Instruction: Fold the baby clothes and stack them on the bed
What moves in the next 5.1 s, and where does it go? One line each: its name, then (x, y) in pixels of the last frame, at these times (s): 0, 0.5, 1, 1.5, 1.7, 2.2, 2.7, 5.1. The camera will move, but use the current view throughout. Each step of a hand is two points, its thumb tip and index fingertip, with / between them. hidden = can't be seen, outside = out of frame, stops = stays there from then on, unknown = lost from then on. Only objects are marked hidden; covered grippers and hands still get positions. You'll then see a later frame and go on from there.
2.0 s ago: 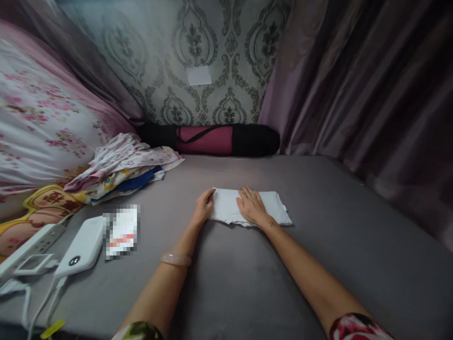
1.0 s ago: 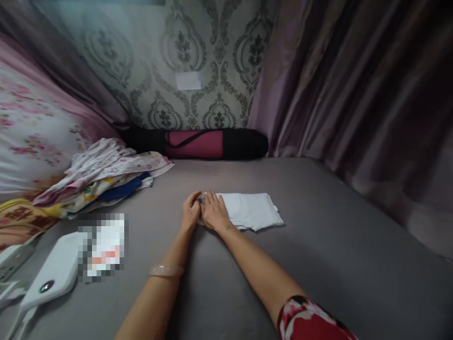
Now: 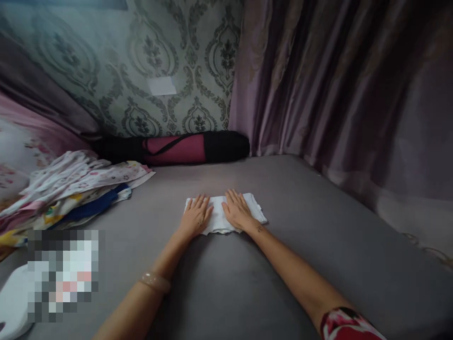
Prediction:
folded white baby garment: (224, 212) (224, 212) (224, 212) (224, 212) (224, 212) (224, 215) (255, 208) (352, 196)
left hand: (211, 210)/(210, 201) (202, 212)/(197, 201) (219, 215)/(216, 202) (195, 209)/(192, 202) (187, 208)/(182, 211) (195, 214)/(188, 215) (225, 191)/(219, 191) unknown
right hand: (223, 205)/(226, 195) (240, 206)/(244, 195) (225, 214)/(226, 200) (250, 202)/(246, 196) (262, 203)/(259, 206) (250, 210)/(253, 210) (273, 205)/(271, 200) (310, 190)/(311, 187)

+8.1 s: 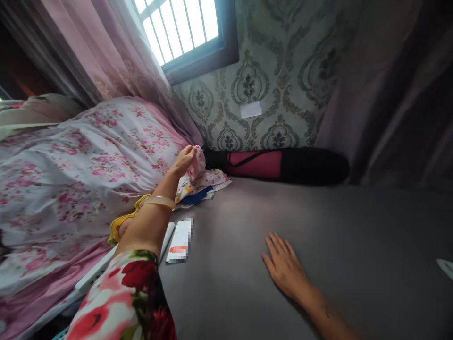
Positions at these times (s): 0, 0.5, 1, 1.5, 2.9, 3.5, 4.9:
pink patterned long-sleeve baby shirt: (196, 165) (260, 208) (306, 233) (310, 262) (305, 223) (286, 247) (305, 178)
left hand: (198, 148)/(200, 153) (278, 195)/(278, 199) (288, 217)/(295, 210) (307, 249)/(333, 242) (262, 193)/(260, 195) (261, 175)/(252, 176) (267, 147)/(268, 146)
right hand: (264, 255)/(265, 239) (293, 226)/(297, 206) (364, 223)/(349, 221) (345, 242)/(332, 233) (338, 208)/(331, 205) (376, 189)/(359, 191) (419, 147)/(405, 146)

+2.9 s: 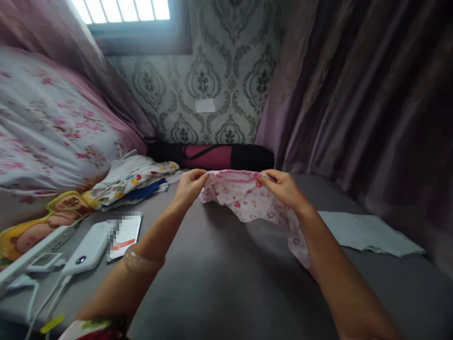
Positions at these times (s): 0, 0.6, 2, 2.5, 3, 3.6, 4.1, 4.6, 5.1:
pink patterned long-sleeve baby shirt: (244, 198) (229, 215) (243, 162) (251, 171) (247, 174) (250, 173) (256, 175) (245, 238) (234, 257)
left hand: (210, 173)/(209, 176) (207, 155)/(201, 158) (212, 133)/(214, 134) (218, 134)/(215, 138) (220, 135)/(217, 140) (219, 129)/(218, 134) (202, 128)/(205, 126) (183, 162)/(191, 159) (217, 199)/(216, 201)
right hand: (257, 178)/(255, 179) (268, 160)/(266, 165) (285, 138)/(284, 139) (282, 144)/(281, 147) (280, 140)/(281, 145) (279, 125)/(278, 132) (312, 124)/(306, 116) unknown

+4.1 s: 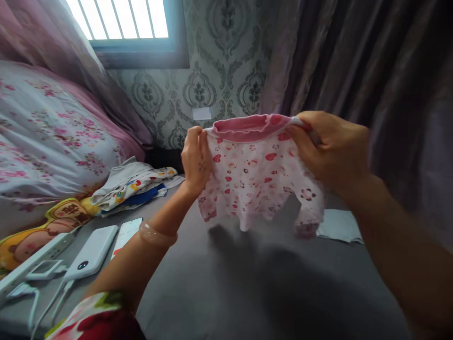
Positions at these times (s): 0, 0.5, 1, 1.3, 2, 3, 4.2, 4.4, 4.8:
pink patterned long-sleeve baby shirt: (251, 175) (247, 231) (235, 258) (233, 241) (231, 232) (235, 224) stops
left hand: (204, 137)/(206, 135) (190, 165)/(196, 163) (216, 202)/(215, 205) (216, 194)/(214, 195) (225, 188)/(222, 192) (253, 200)/(255, 200) (265, 209)/(260, 199) stops

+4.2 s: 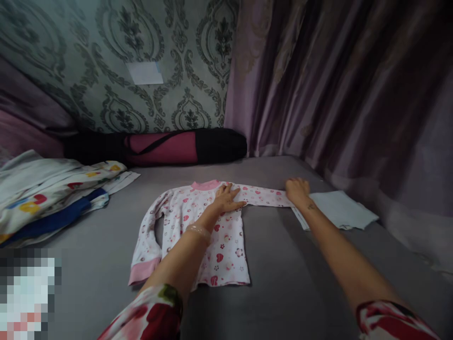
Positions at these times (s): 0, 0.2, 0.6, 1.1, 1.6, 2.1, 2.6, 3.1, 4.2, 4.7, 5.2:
pink patterned long-sleeve baby shirt: (209, 231) (208, 231) (208, 231) (209, 232) (209, 232) (203, 233) (200, 234) (193, 235) (204, 231) stops
left hand: (246, 203)/(239, 189) (246, 204)/(239, 189) (246, 205)/(239, 189) (245, 205)/(238, 189) (229, 209)/(226, 191) (146, 286)/(140, 272) (136, 270)/(138, 268) (66, 202)/(66, 205) (132, 199)/(138, 194) (132, 205)/(132, 196) (144, 203)/(144, 192)
right hand: (284, 188)/(283, 188) (252, 183)/(250, 184) (251, 184)/(247, 182) (255, 197)/(262, 189) (258, 195)/(260, 189) (204, 195)/(210, 186) (203, 194)/(206, 188) (180, 196)/(176, 194) (162, 201)/(164, 191) (161, 202)/(164, 191) (175, 192)/(180, 183)

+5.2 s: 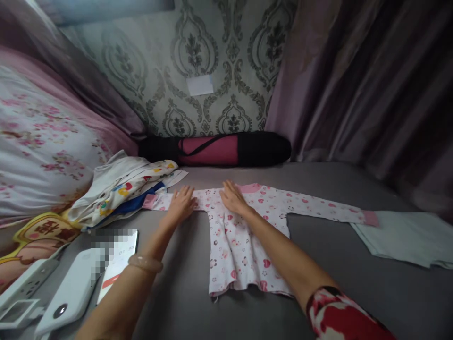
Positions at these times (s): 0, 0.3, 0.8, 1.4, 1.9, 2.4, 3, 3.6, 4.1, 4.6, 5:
left hand: (194, 198)/(194, 189) (229, 199)/(231, 192) (237, 197)/(237, 187) (205, 265)/(197, 278) (216, 287)/(205, 290) (181, 289)/(183, 268) (180, 292)/(185, 285) (307, 290)/(302, 292) (317, 300)/(315, 305) (330, 309)/(324, 299) outside/(335, 292)
right hand: (221, 192)/(224, 184) (252, 195)/(258, 185) (252, 195)/(257, 184) (291, 270)/(312, 294) (302, 278)/(314, 293) (306, 280)/(320, 292) (309, 289)/(324, 301) (298, 216)/(290, 215) (294, 210)/(288, 211) (296, 210)/(290, 212) (270, 213)/(266, 205)

